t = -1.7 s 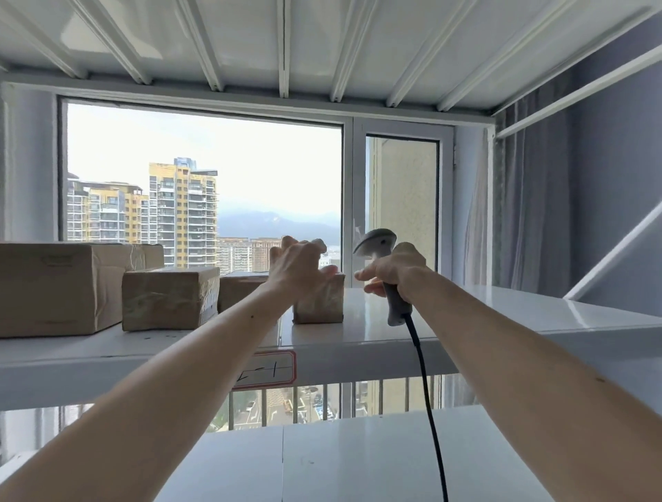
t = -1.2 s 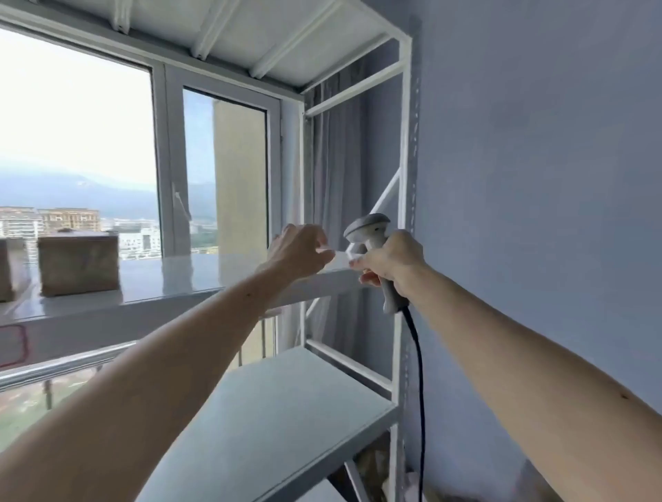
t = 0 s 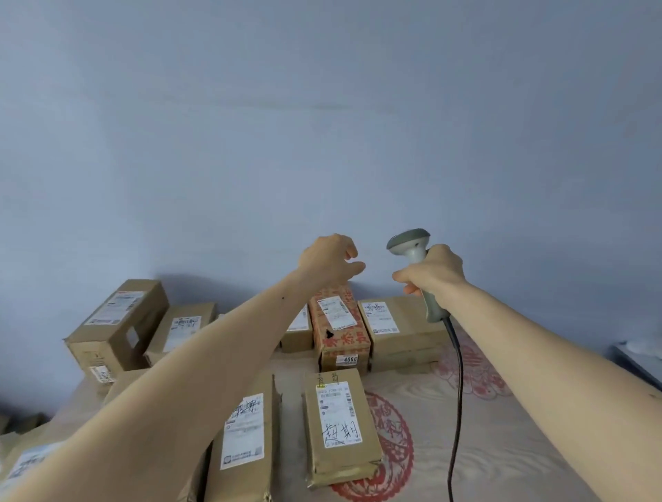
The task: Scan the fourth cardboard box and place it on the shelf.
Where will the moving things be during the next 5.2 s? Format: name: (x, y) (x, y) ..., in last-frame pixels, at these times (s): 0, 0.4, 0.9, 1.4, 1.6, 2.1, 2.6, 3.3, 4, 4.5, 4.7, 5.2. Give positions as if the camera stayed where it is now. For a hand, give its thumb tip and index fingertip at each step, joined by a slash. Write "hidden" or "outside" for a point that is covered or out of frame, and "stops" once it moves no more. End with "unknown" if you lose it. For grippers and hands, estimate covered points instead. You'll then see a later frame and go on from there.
grey corded barcode scanner: (420, 266) (442, 284) (446, 308) (448, 320) (461, 330) (504, 380) (498, 382) (504, 380) (498, 362) (481, 357) stops
wide brown cardboard box: (401, 331) (401, 331) (402, 323) (407, 329) (418, 341) (448, 387) (450, 391) (452, 391) (453, 374) (447, 337) stops
left hand: (360, 263)/(353, 255) (383, 279)/(379, 275) (391, 329)/(372, 316) (400, 336)/(375, 323) (411, 346)/(385, 335) (433, 395)/(406, 385) (438, 395)/(411, 400) (441, 394)/(411, 396) (444, 378)/(419, 369) (435, 356)/(411, 342) (431, 355)/(402, 337) (430, 356)/(413, 340)
right hand: (398, 278)/(413, 266) (428, 293)/(435, 289) (430, 321)/(443, 319) (432, 333)/(446, 329) (445, 343)/(458, 338) (482, 397)/(499, 391) (482, 401)/(498, 389) (485, 400)/(500, 389) (478, 380)/(489, 369) (471, 360)/(466, 365) (465, 360)/(458, 363) (467, 355)/(459, 364)

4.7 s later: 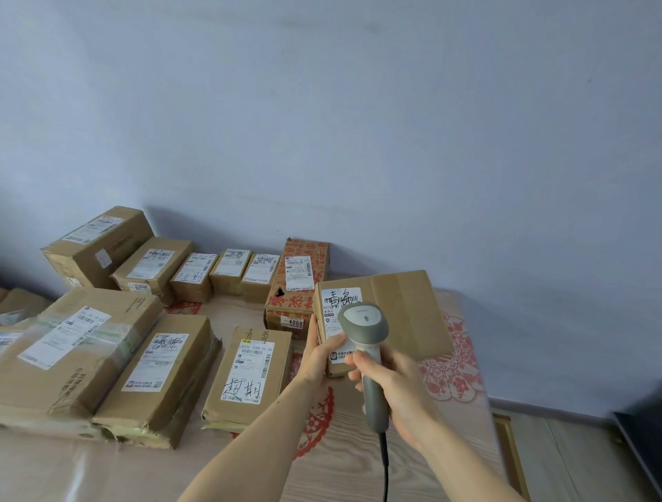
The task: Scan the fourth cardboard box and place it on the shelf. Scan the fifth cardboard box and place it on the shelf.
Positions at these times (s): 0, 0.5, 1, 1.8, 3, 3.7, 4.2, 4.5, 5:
grey corded barcode scanner: (369, 354) (370, 353) (366, 357) (361, 335) outside outside hidden hidden hidden
wide brown cardboard box: (384, 320) (384, 320) (382, 320) (332, 301) outside hidden hidden hidden hidden
left hand: (352, 338)/(333, 311) (349, 339)/(341, 317) (347, 340)/(336, 317) (301, 327)/(282, 306) outside unknown
right hand: (354, 352)/(348, 355) (355, 348)/(349, 356) (350, 352)/(345, 357) (334, 332)/(336, 336) outside unknown

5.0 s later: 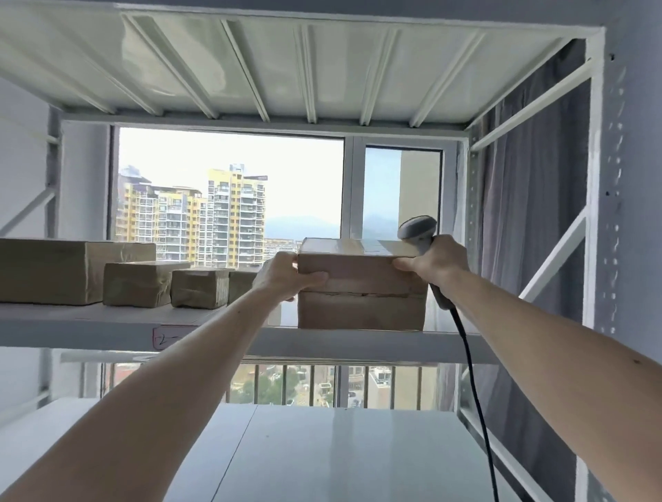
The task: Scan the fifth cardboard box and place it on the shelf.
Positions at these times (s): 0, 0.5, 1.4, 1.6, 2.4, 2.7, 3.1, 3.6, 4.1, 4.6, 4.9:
grey corded barcode scanner: (426, 248) (385, 253) (377, 253) (384, 252) (557, 305) outside hidden hidden hidden hidden hidden
wide brown cardboard box: (362, 284) (335, 284) (326, 283) (326, 284) (324, 289) hidden hidden hidden hidden hidden hidden
left hand: (330, 275)/(311, 268) (311, 271)/(285, 268) (306, 270)/(276, 262) (312, 268)/(289, 246) (474, 293)/(463, 275) outside unknown
right hand: (391, 258)/(418, 253) (365, 269)/(384, 256) (359, 268)/(379, 253) (364, 264)/(386, 253) (513, 315)/(545, 308) outside unknown

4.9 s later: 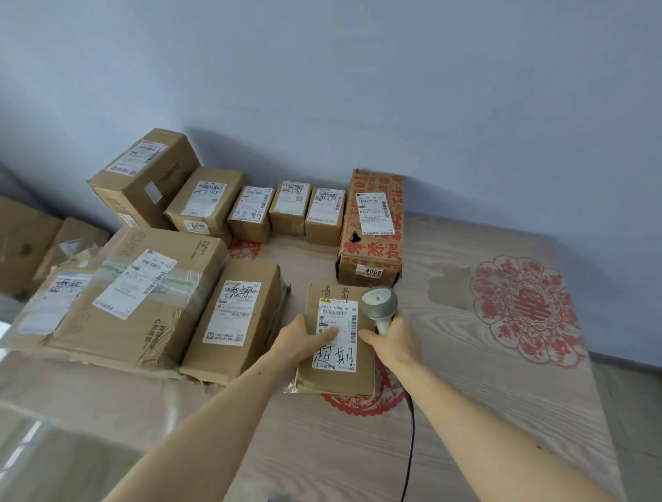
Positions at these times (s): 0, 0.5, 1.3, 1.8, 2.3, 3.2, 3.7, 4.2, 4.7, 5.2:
grey corded barcode scanner: (383, 319) (399, 339) (395, 318) (403, 310) (383, 338) (364, 346) (373, 331) (323, 291) outside outside
small brown box with yellow-marked label: (337, 340) (350, 364) (339, 347) (341, 335) (327, 316) (325, 310) (315, 307) (189, 286) outside hidden
left hand: (335, 332)/(315, 328) (351, 357)/(335, 337) (327, 346)/(298, 307) (329, 330)/(301, 291) (325, 315)/(289, 275) (321, 312)/(284, 270) (313, 309)/(274, 266) (180, 296)/(127, 245) outside unknown
right hand: (357, 332)/(376, 320) (373, 351)/(392, 340) (364, 332)/(383, 321) (374, 317)/(390, 318) (355, 342)/(367, 360) (336, 349)/(345, 367) (343, 332)/(355, 345) (270, 299)/(296, 293) outside outside

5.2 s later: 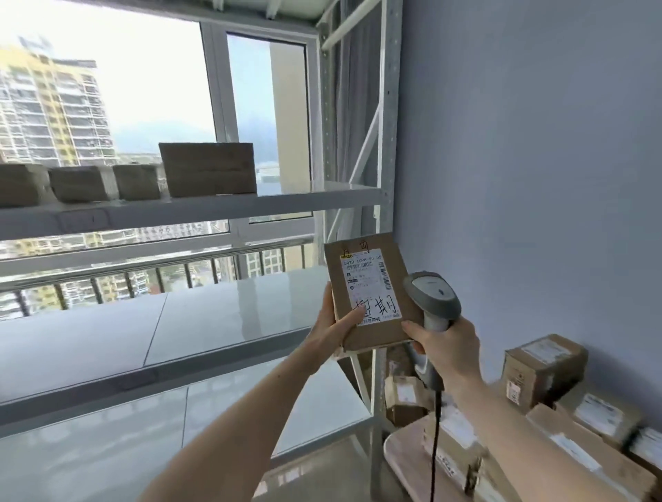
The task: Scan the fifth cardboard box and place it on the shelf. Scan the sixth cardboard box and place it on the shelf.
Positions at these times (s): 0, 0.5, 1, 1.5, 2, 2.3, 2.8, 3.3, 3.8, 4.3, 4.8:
grey corded barcode scanner: (433, 321) (380, 220) (370, 165) (337, 146) (325, 152) (320, 153) (319, 153) (331, 155) (371, 170) (457, 213) (560, 289)
small brown box with yellow-marked label: (372, 292) (325, 211) (325, 167) (303, 161) (298, 172) (295, 172) (295, 171) (294, 172) (296, 173) (296, 173) hidden
left hand: (370, 309)/(350, 282) (326, 238)/(312, 214) (326, 193)/(309, 161) (304, 163)/(292, 158) (298, 168)/(291, 170) (297, 178)/(283, 170) (294, 177)/(275, 168) (295, 175)/(275, 175) (336, 177)/(323, 172) (428, 224)/(420, 220) (509, 286)/(501, 279)
right hand: (402, 323)/(422, 322) (354, 225)/(364, 227) (341, 179)/(354, 174) (309, 156)/(326, 153) (302, 163)/(320, 154) (298, 162)/(317, 153) (299, 162)/(315, 154) (305, 163)/(325, 158) (350, 180)/(365, 173) (432, 220)/(451, 214) (530, 294)/(553, 292)

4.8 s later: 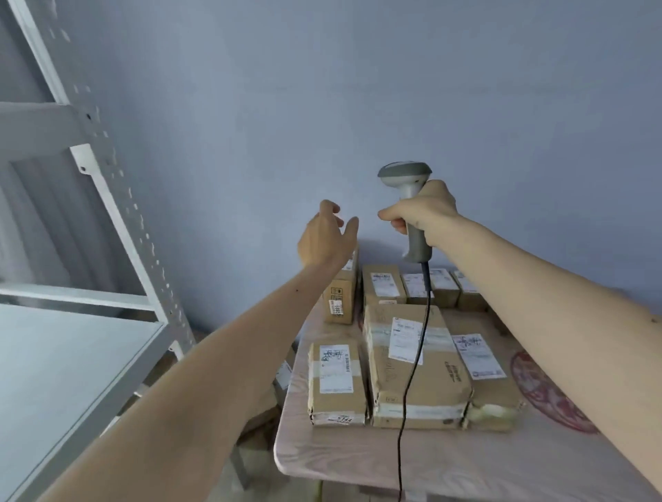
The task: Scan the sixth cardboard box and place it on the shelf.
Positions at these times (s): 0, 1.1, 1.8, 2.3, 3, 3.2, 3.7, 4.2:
grey corded barcode scanner: (411, 201) (583, 266) (541, 262) (533, 278) (556, 296) (570, 308) (591, 327) (593, 327)
red-printed cardboard box: hidden (504, 294) (504, 294) (504, 294) (517, 303) (528, 316) (539, 335) (541, 329)
left hand: (351, 215)/(334, 210) (509, 292)/(493, 288) (492, 278)/(477, 276) (496, 283)/(475, 279) (527, 305)/(510, 308) (540, 318)/(522, 323) (561, 341)/(524, 348) (570, 328)/(529, 331)
right hand: (384, 217)/(402, 206) (561, 279)/(577, 272) (527, 273)/(536, 268) (518, 287)/(525, 283) (542, 303)/(549, 300) (557, 317)/(562, 314) (579, 336)/(582, 332) (578, 335)/(583, 332)

